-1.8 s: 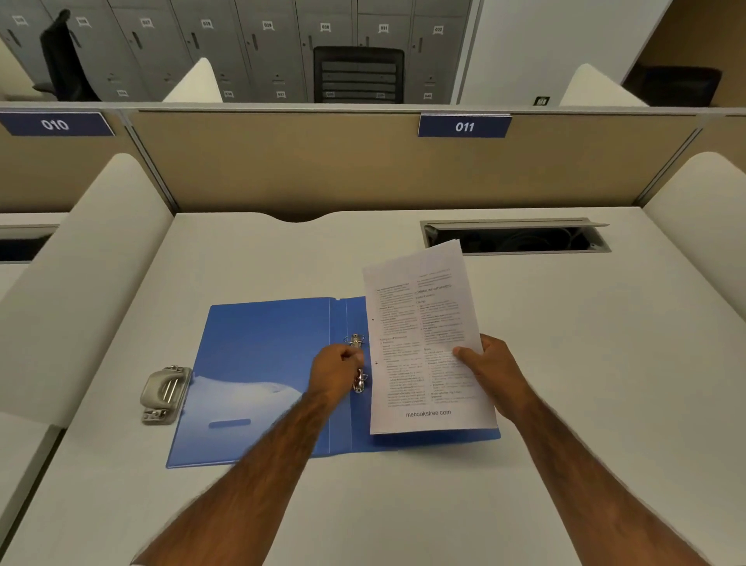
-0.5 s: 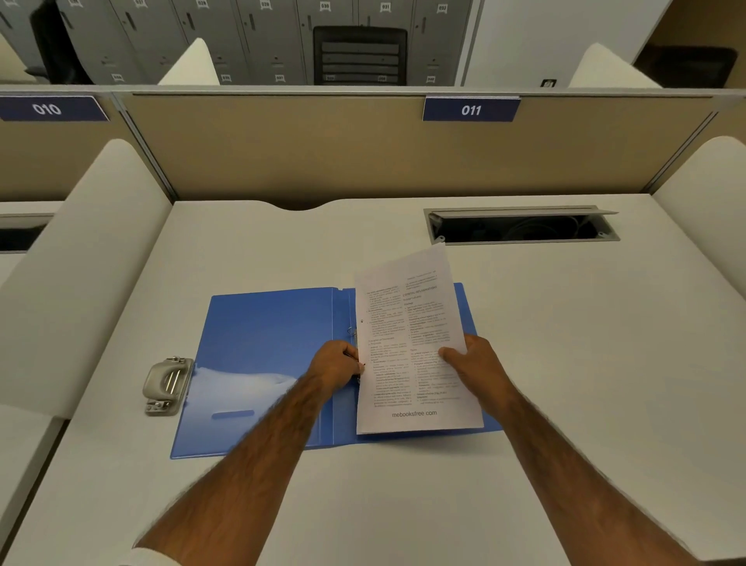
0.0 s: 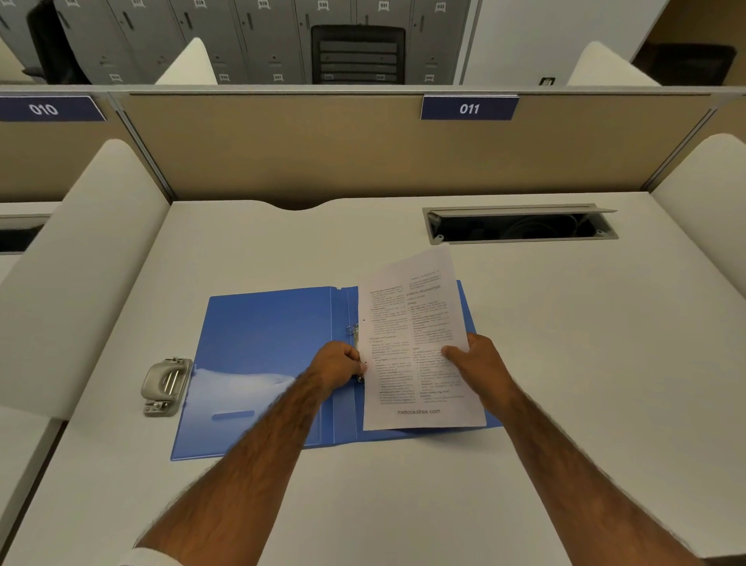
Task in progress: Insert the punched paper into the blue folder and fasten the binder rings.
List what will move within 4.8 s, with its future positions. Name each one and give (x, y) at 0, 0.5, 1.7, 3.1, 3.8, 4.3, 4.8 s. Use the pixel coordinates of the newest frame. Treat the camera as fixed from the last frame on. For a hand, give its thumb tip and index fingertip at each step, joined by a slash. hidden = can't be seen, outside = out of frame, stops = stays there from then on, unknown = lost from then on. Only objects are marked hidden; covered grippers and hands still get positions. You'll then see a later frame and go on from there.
left hand: (365, 366)/(362, 368) (366, 366)/(360, 370) (358, 323)/(358, 326) (370, 323)/(346, 335) (370, 319)/(346, 330) (370, 321)/(349, 332) (362, 321)/(344, 328)
right hand: (444, 347)/(441, 337) (444, 346)/(439, 334) (442, 338)/(436, 329) (469, 344)/(473, 354) (348, 357)/(359, 356) (346, 357)/(355, 353) (354, 353)/(363, 350)

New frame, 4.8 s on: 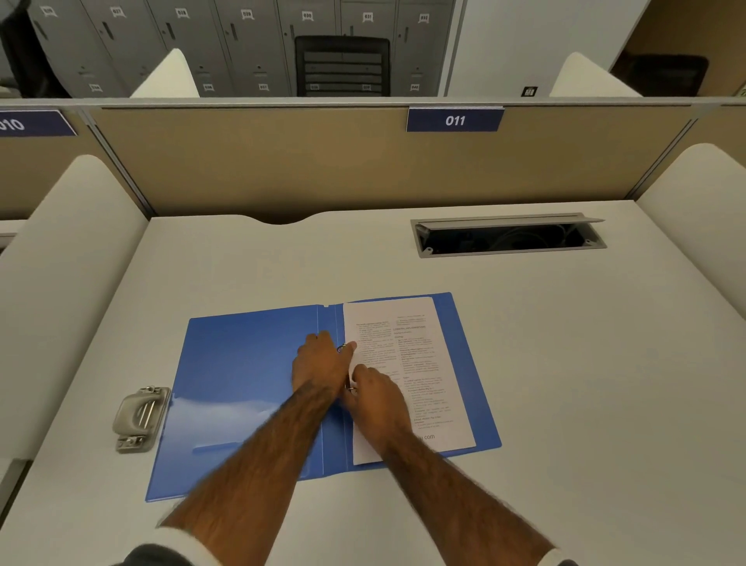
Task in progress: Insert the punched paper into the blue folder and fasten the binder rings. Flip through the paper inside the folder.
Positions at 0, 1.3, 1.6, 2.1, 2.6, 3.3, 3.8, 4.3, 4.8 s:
punched printed paper sheets: (404, 376) (402, 374) (403, 381) (357, 384) (349, 386) (351, 386) (336, 384) stops
left hand: (351, 343)/(332, 349) (407, 419)/(389, 380) (397, 355)/(384, 356) (270, 361)/(270, 356) (243, 375)/(229, 356) (399, 432)/(400, 405) (402, 374)/(389, 378) (385, 353)/(383, 369) (374, 340)/(370, 368)
right hand: (343, 378)/(352, 373) (401, 437)/(439, 419) (395, 442)/(404, 399) (379, 442)/(412, 401) (406, 437)/(448, 419) (407, 443)/(437, 415) (392, 415)/(419, 379) (389, 417)/(397, 382) (415, 383)/(413, 375)

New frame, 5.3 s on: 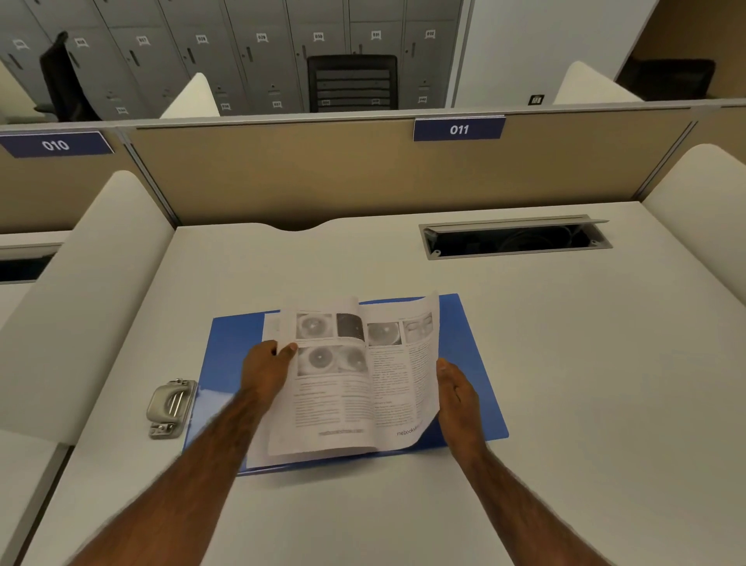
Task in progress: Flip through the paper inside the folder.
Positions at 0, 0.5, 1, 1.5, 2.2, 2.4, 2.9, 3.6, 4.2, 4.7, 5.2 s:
punched printed paper sheets: (353, 379) (352, 382) (323, 382) (296, 382) (305, 380) (304, 381) (318, 373) (393, 349) (415, 369) stops
left hand: (291, 345)/(288, 362) (266, 364)/(256, 379) (260, 360)/(249, 350) (250, 365)/(244, 358) (279, 394)/(255, 410) (277, 409)/(256, 414) (296, 366)/(294, 369) (398, 360)/(375, 335) (427, 372)/(398, 340) (368, 381)/(352, 356) (197, 434)/(180, 442)
right hand: (437, 369)/(427, 371) (442, 367)/(433, 370) (370, 349)/(378, 357) (266, 386)/(273, 391) (291, 372)/(286, 386) (293, 377)/(286, 390) (289, 332)/(298, 351) (421, 325)/(410, 328) (453, 347)/(447, 353) (421, 373)/(434, 352) (301, 478)/(307, 417)

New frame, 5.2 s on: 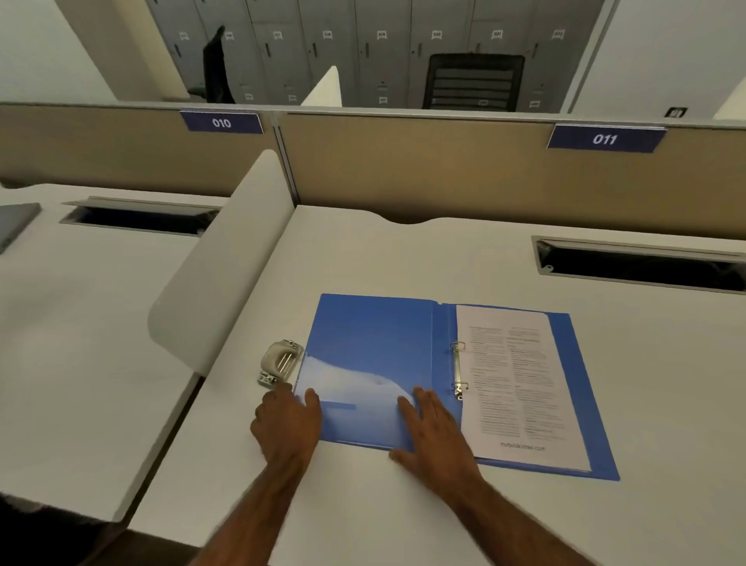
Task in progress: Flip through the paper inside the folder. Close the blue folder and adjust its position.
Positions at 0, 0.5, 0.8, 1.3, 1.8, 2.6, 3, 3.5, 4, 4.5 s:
blue ring binder folder: (448, 383) (448, 379) (447, 381) (452, 376) (482, 375) (532, 377) (517, 381) (517, 380) (511, 354) (446, 297)
left hand: (308, 393)/(291, 397) (302, 386)/(286, 394) (304, 385)/(289, 394) (290, 354)/(302, 373) (399, 311)/(421, 327) (508, 404)/(482, 361) (511, 409)/(486, 365) (504, 398)/(467, 406) (481, 367)/(465, 363) (414, 299)/(400, 291)
right hand: (392, 460)/(403, 404) (396, 449)/(404, 394) (401, 450)/(406, 409) (413, 452)/(421, 416) (470, 366)/(451, 375) (616, 406)/(615, 402) (571, 432)/(578, 408) (568, 432)/(577, 405) (568, 395)/(586, 378) (508, 313)/(513, 301)

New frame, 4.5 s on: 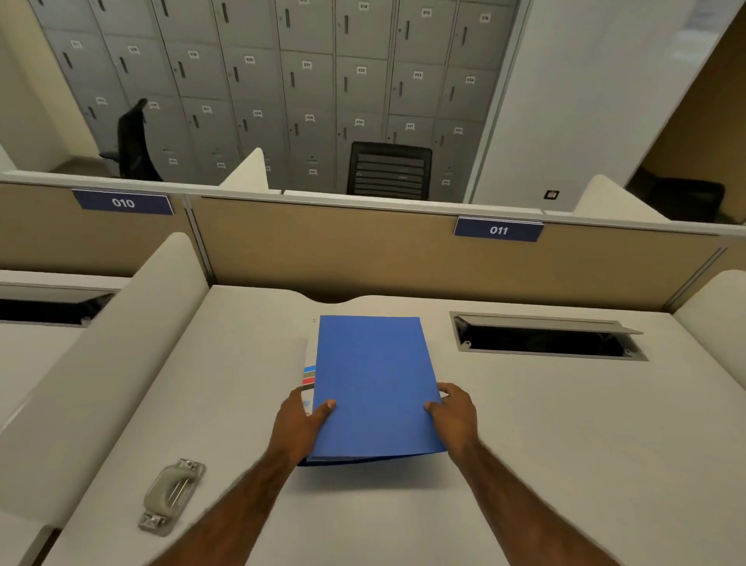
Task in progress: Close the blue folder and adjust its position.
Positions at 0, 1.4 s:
blue ring binder folder: (371, 387) (365, 347)
left hand: (334, 400)/(319, 389) (350, 364)/(334, 339)
right hand: (431, 404)/(435, 389) (404, 380)/(412, 368)

